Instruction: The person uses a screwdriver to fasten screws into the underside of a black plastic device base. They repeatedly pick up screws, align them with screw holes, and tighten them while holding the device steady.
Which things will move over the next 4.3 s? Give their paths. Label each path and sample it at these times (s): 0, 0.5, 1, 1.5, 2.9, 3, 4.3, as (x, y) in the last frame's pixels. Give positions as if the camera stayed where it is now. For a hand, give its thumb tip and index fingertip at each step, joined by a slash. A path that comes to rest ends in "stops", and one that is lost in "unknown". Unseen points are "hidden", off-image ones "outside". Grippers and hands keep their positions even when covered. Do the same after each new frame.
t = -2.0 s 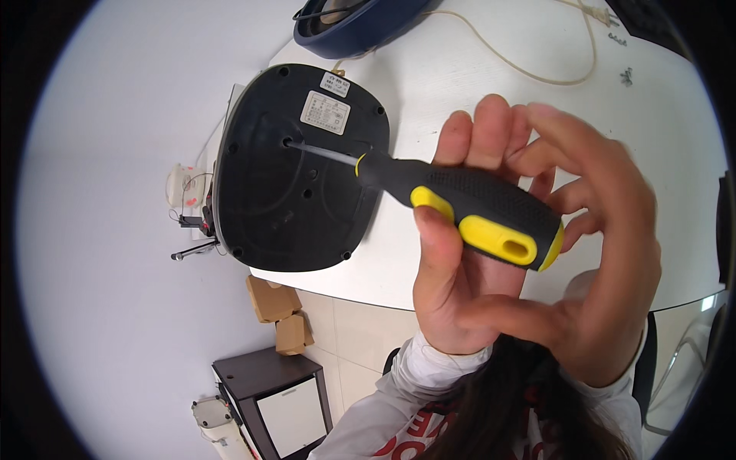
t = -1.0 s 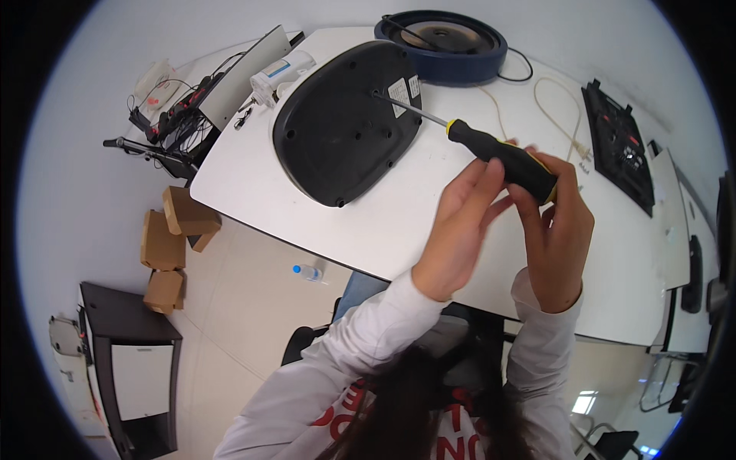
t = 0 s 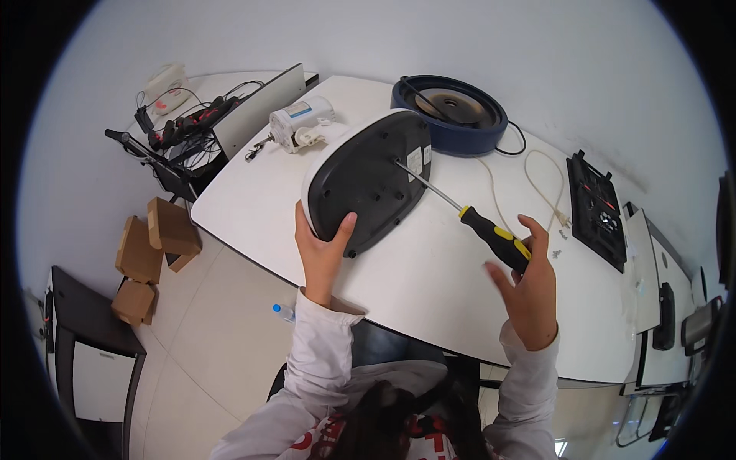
black and yellow screwdriver: (476, 223) (484, 215) (483, 213) (481, 207) (487, 218) (490, 219) (480, 217)
left hand: (355, 212)/(325, 192) (359, 213)/(328, 188) (360, 212)/(329, 186) (359, 213)/(331, 189) (312, 404)/(341, 426) (311, 404)/(341, 427) (341, 291)/(376, 289)
right hand: (500, 254)/(522, 236) (510, 235)/(522, 237) (509, 251)/(528, 226) (509, 235)/(530, 235) (510, 251)/(523, 233) stops

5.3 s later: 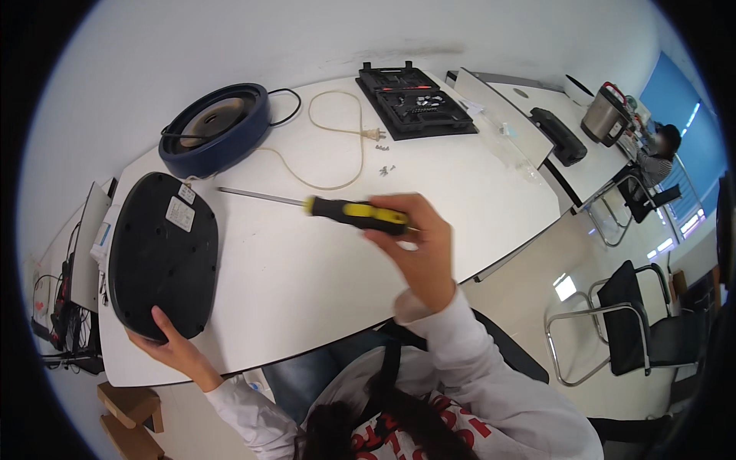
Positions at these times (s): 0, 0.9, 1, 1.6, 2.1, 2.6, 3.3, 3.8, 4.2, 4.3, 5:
black and yellow screwdriver: (328, 208) (434, 233) (434, 233) (434, 233) (434, 233) (387, 245) (361, 273) (353, 270) (306, 304) (309, 305) (281, 304)
small silver screw: hidden hidden hidden hidden hidden (274, 301) (284, 303) (283, 294) (214, 325) (205, 322) (191, 254)
left hand: (152, 307)/(130, 309) (187, 313)/(155, 323) (193, 305)/(154, 312) (291, 302)/(274, 290) (303, 295)/(299, 292) (273, 309)/(267, 300) (281, 311)/(278, 301) (283, 309)/(253, 277) (248, 313)/(258, 300) (239, 310)/(251, 297) (190, 289)/(192, 269)
right hand: (368, 234)/(377, 201) (424, 174)/(415, 156) (428, 168)/(420, 156) (379, 212)/(369, 209) (332, 276)/(314, 261) (367, 254)/(352, 246) (347, 289)/(315, 280) (330, 283)/(311, 272) (321, 310)/(305, 255) (342, 305)/(329, 253) (337, 341)/(341, 294)

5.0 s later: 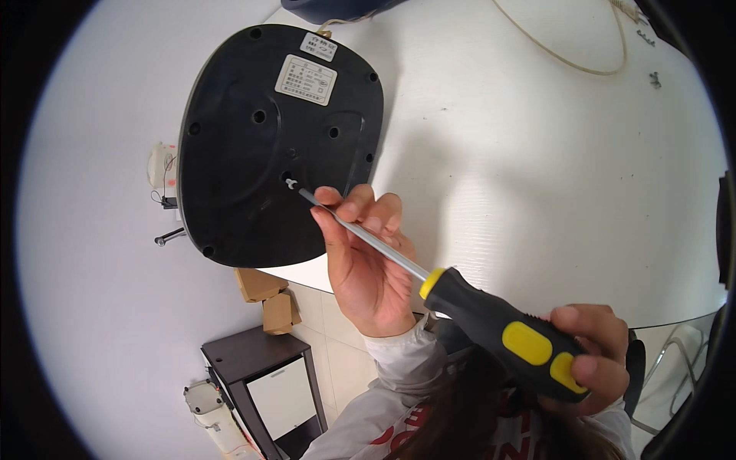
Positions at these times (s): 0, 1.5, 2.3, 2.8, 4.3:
black and yellow screwdriver: (460, 301) (438, 286) (425, 305) (410, 321) (460, 272)
left hand: (307, 217)/(307, 191) (292, 207)/(291, 179) (345, 321)/(420, 222) (348, 346)/(414, 254) (412, 370)/(472, 213)
right hand: (513, 373)/(567, 358) (491, 358)/(537, 326) (461, 408)/(542, 290) (486, 422)/(552, 385) (495, 394)/(591, 267)

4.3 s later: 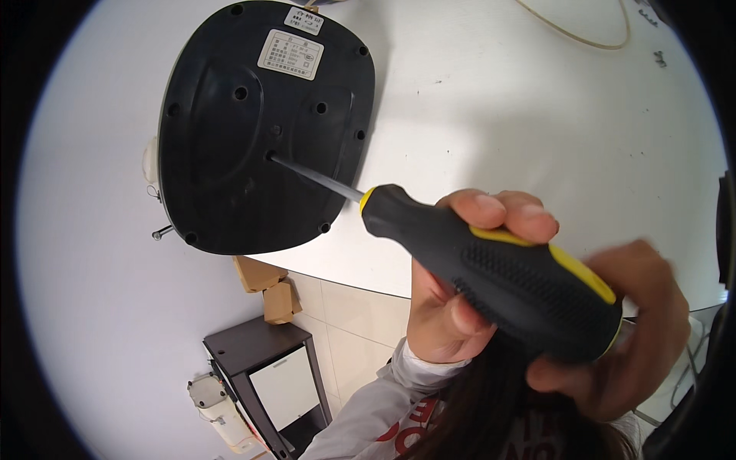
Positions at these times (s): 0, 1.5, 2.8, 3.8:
black and yellow screwdriver: (460, 253) (450, 257) (456, 274) (458, 252)
left hand: (411, 359)/(470, 183) (400, 382)/(481, 179) (379, 381)/(478, 197) (398, 346)/(456, 167)
right hand: (502, 382)/(600, 243) (511, 380)/(586, 255) (474, 374)/(582, 258) (484, 367)/(576, 253)

